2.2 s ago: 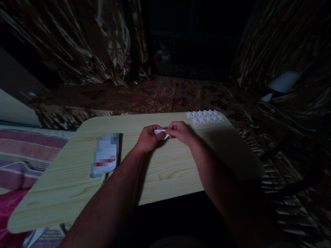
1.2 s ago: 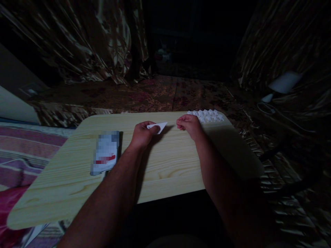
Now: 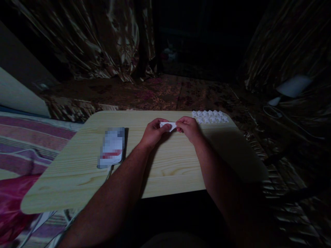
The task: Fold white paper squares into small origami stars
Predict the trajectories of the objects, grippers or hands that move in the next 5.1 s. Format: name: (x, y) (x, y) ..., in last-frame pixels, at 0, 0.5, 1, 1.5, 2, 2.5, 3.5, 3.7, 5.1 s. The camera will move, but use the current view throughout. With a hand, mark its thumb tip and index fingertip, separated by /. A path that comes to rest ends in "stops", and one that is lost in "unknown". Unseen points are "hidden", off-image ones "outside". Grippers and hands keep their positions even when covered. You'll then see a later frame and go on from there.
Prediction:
right hand: (176, 123)/(177, 124) (173, 125)/(174, 124) (172, 126)/(174, 126) (173, 125)/(175, 125) (173, 125)/(175, 124) (175, 124)/(176, 123) (171, 130)/(169, 121) (170, 129)/(169, 122) (175, 125)/(175, 125)

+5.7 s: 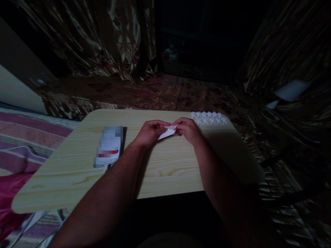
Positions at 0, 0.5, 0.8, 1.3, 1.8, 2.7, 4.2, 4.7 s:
right hand: (176, 127)/(173, 125) (176, 125)/(172, 122) (171, 126)/(173, 128) (170, 126)/(172, 128) (169, 126)/(172, 128) (171, 125)/(171, 126) (174, 121)/(177, 126) (174, 121)/(177, 123)

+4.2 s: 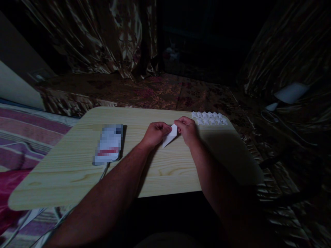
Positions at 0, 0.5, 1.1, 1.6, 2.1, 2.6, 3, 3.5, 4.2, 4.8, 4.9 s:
white folded paper square: (171, 134) (168, 127) (169, 125) (170, 126) (170, 127) (169, 127) (169, 127) (170, 127) (170, 124) stops
left hand: (172, 129)/(171, 130) (168, 125)/(166, 124) (168, 124)/(167, 124) (167, 125)/(166, 125) (167, 126)/(166, 127) (166, 126)/(166, 126) (166, 125)/(166, 127) (167, 124)/(166, 126) stops
right hand: (175, 121)/(178, 125) (175, 120)/(178, 123) (172, 122)/(176, 123) (172, 123)/(174, 124) (172, 123)/(174, 125) (172, 123)/(174, 125) stops

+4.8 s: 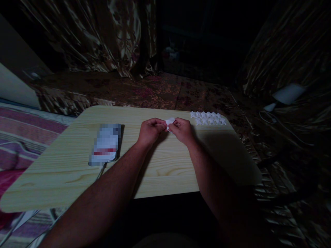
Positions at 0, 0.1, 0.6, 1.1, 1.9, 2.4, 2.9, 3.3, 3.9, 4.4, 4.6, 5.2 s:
right hand: (169, 125)/(171, 128) (169, 125)/(171, 128) (169, 125)/(171, 128) (167, 126)/(169, 129) (167, 125)/(168, 121) (169, 124)/(167, 124) (171, 125)/(168, 125) (170, 123)/(168, 125) (169, 124)/(168, 125) (169, 122)/(171, 124) (170, 122)/(172, 123) (172, 121)/(171, 121)

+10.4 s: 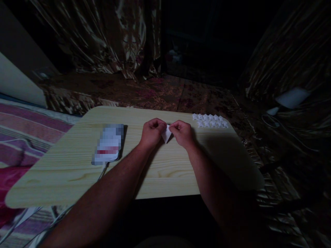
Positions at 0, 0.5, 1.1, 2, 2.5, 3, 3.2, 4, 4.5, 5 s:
white folded paper square: (167, 133) (167, 135) (169, 135) (168, 135) (165, 127) (166, 126) (166, 126) (169, 127) stops
left hand: (166, 124)/(166, 126) (168, 128)/(167, 129) (169, 128)/(168, 131) (169, 131)/(166, 134) (163, 125)/(161, 119) (165, 126)/(163, 120) (165, 128)/(163, 120) (165, 128)/(166, 123) (167, 126)/(168, 124) (170, 128)/(169, 125)
right hand: (170, 127)/(171, 128) (170, 129)/(171, 130) (172, 128)/(173, 130) (171, 129)/(172, 130) (166, 133)/(169, 120) (169, 129)/(170, 123) (171, 126)/(170, 123) (174, 124)/(173, 123) stops

